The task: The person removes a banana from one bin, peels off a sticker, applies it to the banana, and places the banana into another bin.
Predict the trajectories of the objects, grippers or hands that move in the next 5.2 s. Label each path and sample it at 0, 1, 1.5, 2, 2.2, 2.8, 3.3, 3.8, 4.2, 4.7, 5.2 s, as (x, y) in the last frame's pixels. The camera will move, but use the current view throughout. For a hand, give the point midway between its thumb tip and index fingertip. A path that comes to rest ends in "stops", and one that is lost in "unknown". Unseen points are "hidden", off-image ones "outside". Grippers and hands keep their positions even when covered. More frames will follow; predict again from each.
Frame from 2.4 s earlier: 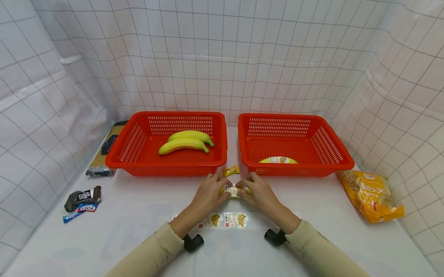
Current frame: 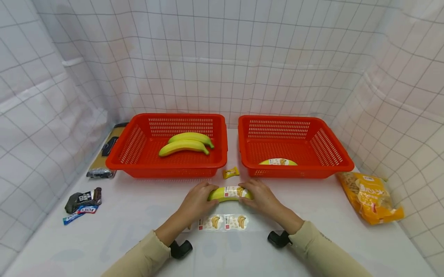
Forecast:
yellow banana: (234, 192) (236, 193) (238, 193) (268, 147) (278, 137) (277, 147) (274, 153) stops
left hand: (213, 195) (211, 196) (213, 195) (237, 155) (249, 145) (255, 150) (256, 153) (256, 153) (248, 148) (191, 137) (165, 140)
right hand: (232, 192) (288, 173) (294, 168) (294, 168) (294, 169) (294, 169) (294, 169) (294, 169) (277, 179) (232, 175) (214, 157)

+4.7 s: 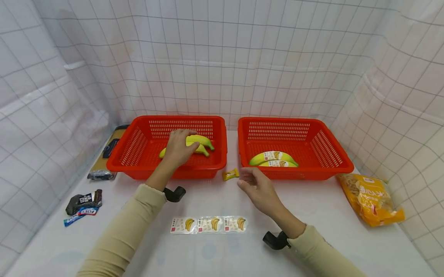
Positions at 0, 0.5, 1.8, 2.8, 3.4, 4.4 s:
yellow banana: (187, 148) (184, 147) (190, 150) (182, 135) (197, 189) (232, 193)
left hand: (190, 138) (165, 142) (169, 154) (154, 145) (171, 196) (211, 194)
right hand: (231, 176) (213, 159) unknown

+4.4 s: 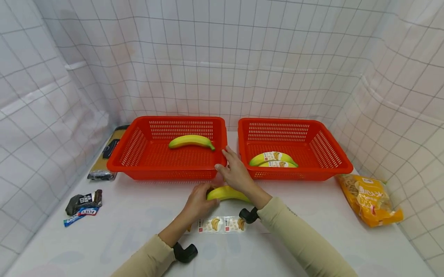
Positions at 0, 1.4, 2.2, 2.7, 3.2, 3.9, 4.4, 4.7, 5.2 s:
white sticker with banana picture: (235, 225) (235, 225) (235, 225) (237, 222) (239, 208) (235, 187) (234, 190) stops
left hand: (211, 194) (215, 224) (215, 224) (215, 224) (225, 208) (220, 190) stops
right hand: (212, 158) (233, 222) (234, 222) (238, 221) (239, 208) (235, 191) (236, 192) (235, 191) (233, 189)

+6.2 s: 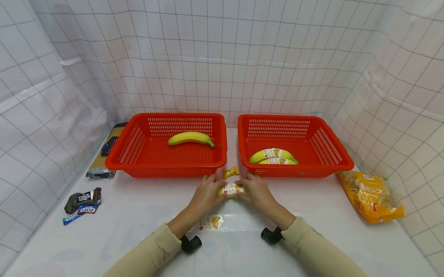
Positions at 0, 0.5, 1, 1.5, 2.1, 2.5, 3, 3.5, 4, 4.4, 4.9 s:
yellow banana: (233, 190) (235, 191) (232, 191) (233, 190) (233, 192) (234, 193) (233, 193) (268, 153) (284, 144) (278, 150) (279, 151)
white sticker with banana picture: (233, 189) (235, 190) (233, 191) (233, 190) (233, 190) (233, 191) (233, 192) (262, 152) (282, 142) (278, 149) (279, 151)
left hand: (220, 190) (227, 190) (219, 192) (214, 191) (208, 193) (208, 194) (207, 194) (235, 162) (258, 150) stops
right hand: (228, 190) (232, 192) (228, 191) (231, 190) (249, 186) (285, 173) (294, 167) stops

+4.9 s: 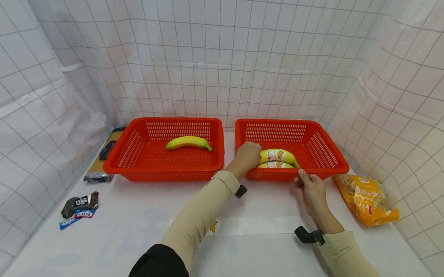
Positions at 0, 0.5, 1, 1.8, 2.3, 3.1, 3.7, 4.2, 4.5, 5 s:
yellow banana: (275, 155) (265, 148) stops
yellow banana: (189, 142) (189, 142) (189, 142) (189, 141) (189, 138) (189, 142) (187, 130) (193, 163) (204, 195) (222, 195)
white sticker with banana picture: (275, 155) (264, 147) stops
left hand: (253, 155) (238, 147) (184, 129) (171, 138) (167, 139) (166, 146) (162, 137) (166, 169) (178, 196) (200, 198)
right hand: (291, 171) (274, 179) (220, 173) (208, 157) (207, 162) (207, 162) (208, 158) stops

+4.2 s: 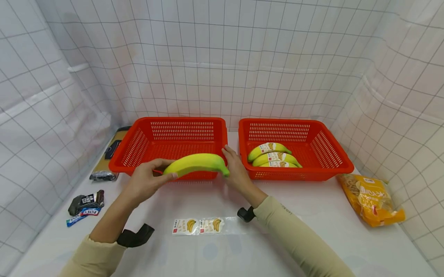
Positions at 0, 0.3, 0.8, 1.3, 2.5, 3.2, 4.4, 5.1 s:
yellow banana: (197, 162) (207, 194) (226, 194) (234, 194) stops
white sticker with banana picture: (212, 225) (212, 225) (212, 225) (212, 225) (212, 225) (210, 227) (229, 210) (237, 192)
left hand: (170, 168) (182, 195) (203, 197) (214, 195) (189, 226) (188, 227) (215, 210) (223, 194)
right hand: (213, 157) (211, 156) (211, 156) (211, 156) (208, 222) (207, 226) (227, 210) (239, 197)

